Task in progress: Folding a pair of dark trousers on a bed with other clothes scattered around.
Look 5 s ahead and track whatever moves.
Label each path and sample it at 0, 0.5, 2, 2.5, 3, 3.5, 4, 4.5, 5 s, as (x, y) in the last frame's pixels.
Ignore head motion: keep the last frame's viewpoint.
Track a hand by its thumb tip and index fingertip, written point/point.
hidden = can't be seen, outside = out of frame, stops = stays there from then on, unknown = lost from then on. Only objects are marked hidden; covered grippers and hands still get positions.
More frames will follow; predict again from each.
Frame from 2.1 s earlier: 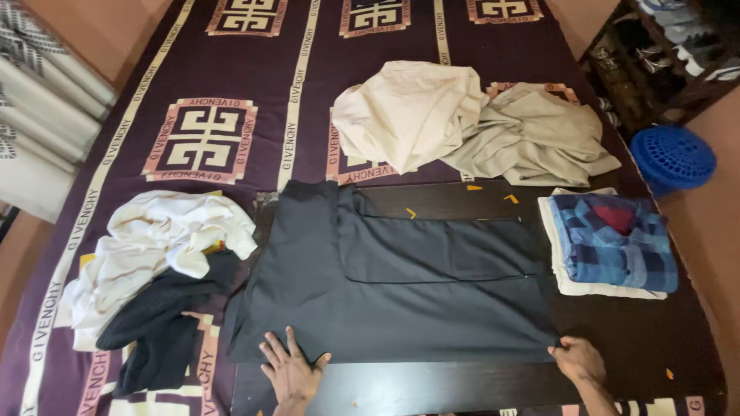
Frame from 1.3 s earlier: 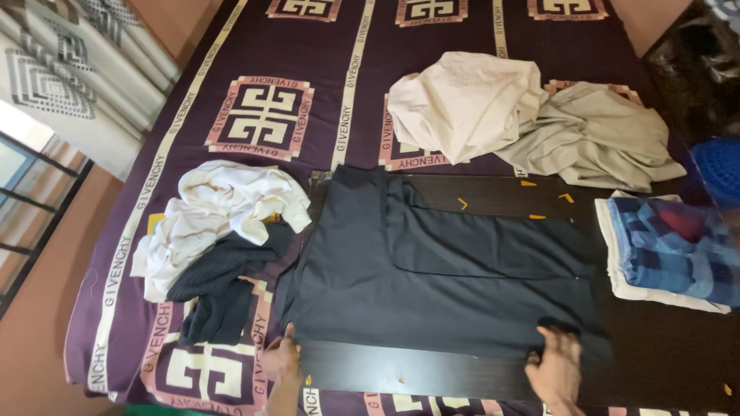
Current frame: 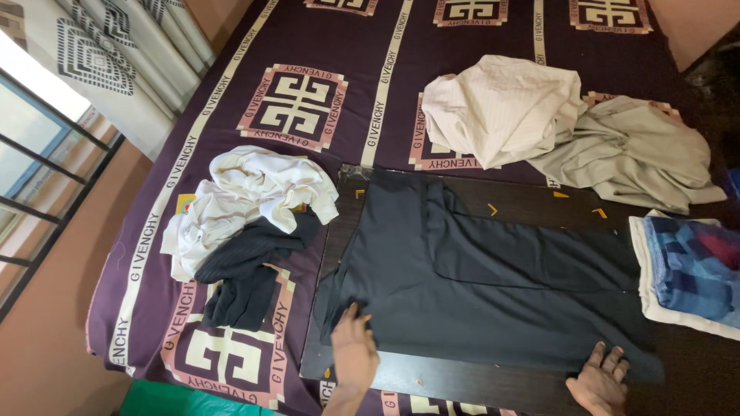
dark grey garment (trousers): (474, 291) (479, 290) (487, 302) (476, 300) (471, 300) (474, 298) (476, 298) (480, 298) (487, 301)
left hand: (367, 333)/(364, 315) (389, 333)/(370, 297) (470, 356)/(442, 318) (462, 362)/(434, 320) (460, 360)/(434, 318) (466, 355)/(439, 316) (465, 355)/(439, 315) (484, 358)/(469, 315) (531, 375)/(493, 314)
right hand: (566, 376)/(604, 346) (591, 389)/(609, 347) (575, 338)/(597, 313) (627, 350)/(657, 338) (628, 340)/(640, 336) (624, 340)/(640, 336) (636, 352)/(650, 343) (593, 341)/(603, 329) (604, 355)/(640, 335)

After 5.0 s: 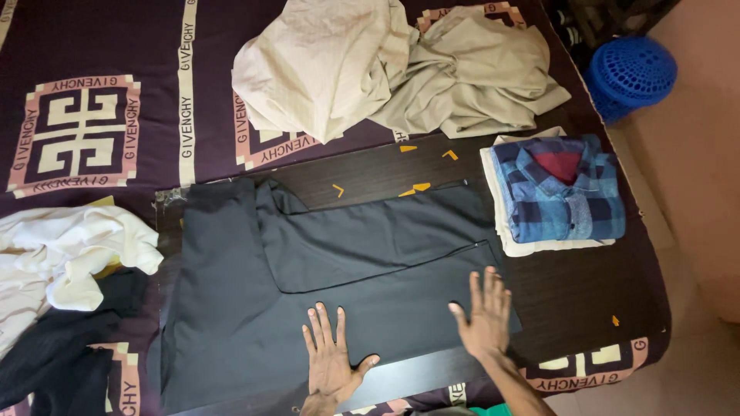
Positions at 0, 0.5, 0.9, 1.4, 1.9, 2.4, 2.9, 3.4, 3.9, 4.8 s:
left hand: (379, 357)/(335, 309) (361, 361)/(317, 325) (321, 368)/(267, 343) (286, 373)/(233, 367) (290, 372)/(243, 360) (291, 371)/(244, 359) (291, 373)/(244, 360) (298, 381)/(248, 358) (296, 382)/(243, 361) (305, 365)/(271, 342)
right hand: (453, 302)/(479, 271) (473, 309)/(504, 282) (461, 305)/(483, 274) (488, 295)/(506, 273) (485, 276)/(495, 265) (498, 295)/(511, 280) (513, 318)/(522, 312) (523, 325)/(524, 321) (509, 314)/(517, 309) (339, 344)/(342, 315)

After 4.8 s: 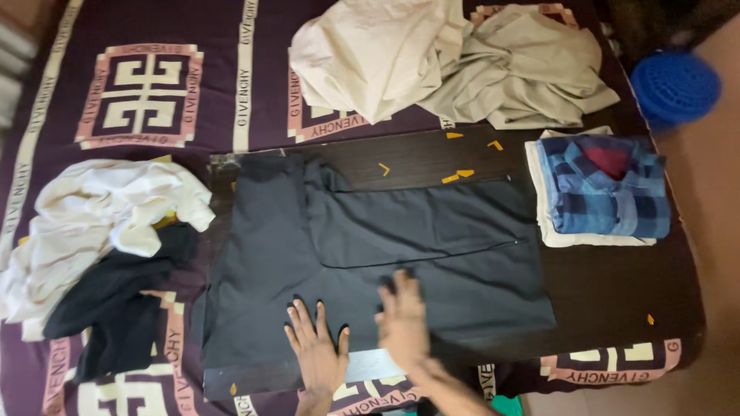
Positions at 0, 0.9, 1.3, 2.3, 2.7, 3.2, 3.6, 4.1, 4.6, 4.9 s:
dark grey garment (trousers): (370, 270) (365, 267) (374, 270) (357, 260) (354, 254) (353, 252) (355, 259) (377, 269) (382, 268) (384, 269)
left hand: (346, 329)/(316, 303) (302, 315)/(265, 293) (312, 309)/(278, 284) (322, 309)/(268, 278) (332, 312)/(269, 280) (329, 311)/(272, 282) (305, 314)/(261, 291) (295, 335)/(266, 321) (274, 346)/(256, 333) (258, 347)/(253, 336)
right hand: (381, 314)/(388, 286) (500, 291)/(537, 270) (467, 276)/(488, 245) (282, 168)/(277, 153) (275, 166)/(271, 143) (274, 168)/(269, 155) (361, 281)/(342, 269) (419, 296)/(410, 294) (424, 311)/(445, 288) (424, 314)/(448, 292)

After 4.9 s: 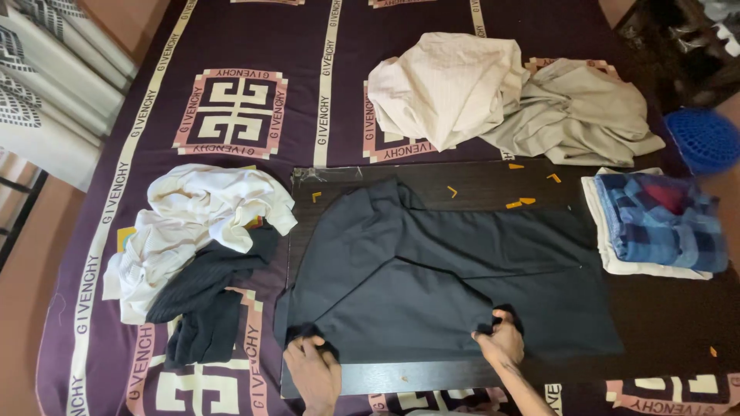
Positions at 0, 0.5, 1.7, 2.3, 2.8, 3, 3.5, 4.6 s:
left hand: (324, 352)/(319, 341) (403, 331)/(369, 302) (399, 345)/(344, 310) (409, 346)/(390, 305) (448, 332)/(439, 303) (459, 338)/(442, 300) (475, 351)/(448, 293) (457, 326)/(468, 297)
right hand: (475, 334)/(498, 314) (477, 337)/(491, 323) (465, 315)/(474, 315) (476, 303)/(496, 302) (481, 329)/(488, 322) (488, 340)/(498, 329) (472, 302)/(491, 298) (447, 322)/(445, 299)

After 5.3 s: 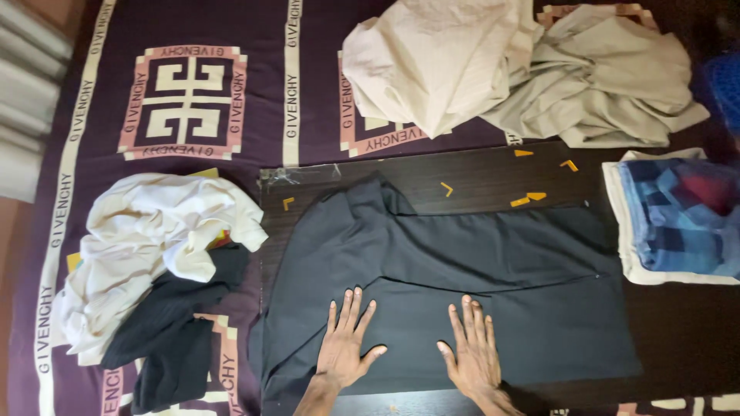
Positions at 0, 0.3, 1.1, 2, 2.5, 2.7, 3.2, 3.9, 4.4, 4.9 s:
dark grey garment (trousers): (439, 295) (436, 294) (427, 290) (432, 288) (437, 319) (439, 326) (441, 331) (446, 330) (446, 335) (432, 326)
left hand: (386, 348)/(371, 300) (360, 347)/(329, 312) (346, 346)/(293, 325) (395, 313)/(385, 285) (351, 301)/(371, 301) (323, 313)/(356, 304) (357, 330)/(353, 324) (353, 329)/(350, 325) (332, 328)/(334, 323) (329, 330)/(330, 332)
right hand: (440, 341)/(456, 304) (426, 335)/(437, 300) (358, 319)/(353, 276) (385, 217)/(387, 201) (386, 337)/(374, 330) (387, 353)/(377, 345) (417, 345)/(407, 333) (540, 248)/(549, 208) (611, 289)/(614, 272) (618, 316)/(608, 313)

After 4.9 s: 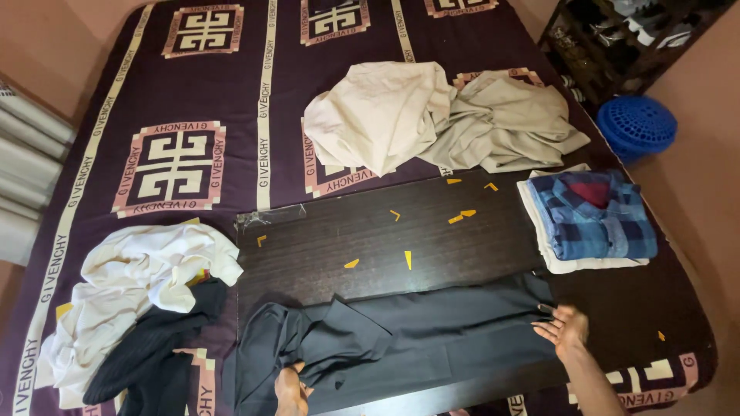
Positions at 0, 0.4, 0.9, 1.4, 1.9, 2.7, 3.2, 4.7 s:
left hand: (299, 362)/(301, 365) (305, 388)/(303, 374) (310, 364)/(299, 381) (309, 367)/(298, 388) (307, 364)/(283, 377) (503, 323)/(485, 314) (472, 328)/(472, 318) (470, 329)/(469, 317)
right hand: (555, 309)/(547, 308) (559, 306)/(558, 298) (528, 278)/(548, 271) (540, 272)/(547, 269) (555, 295)/(559, 292) (510, 325)/(523, 307) (501, 342)/(489, 329) (502, 307)/(497, 310)

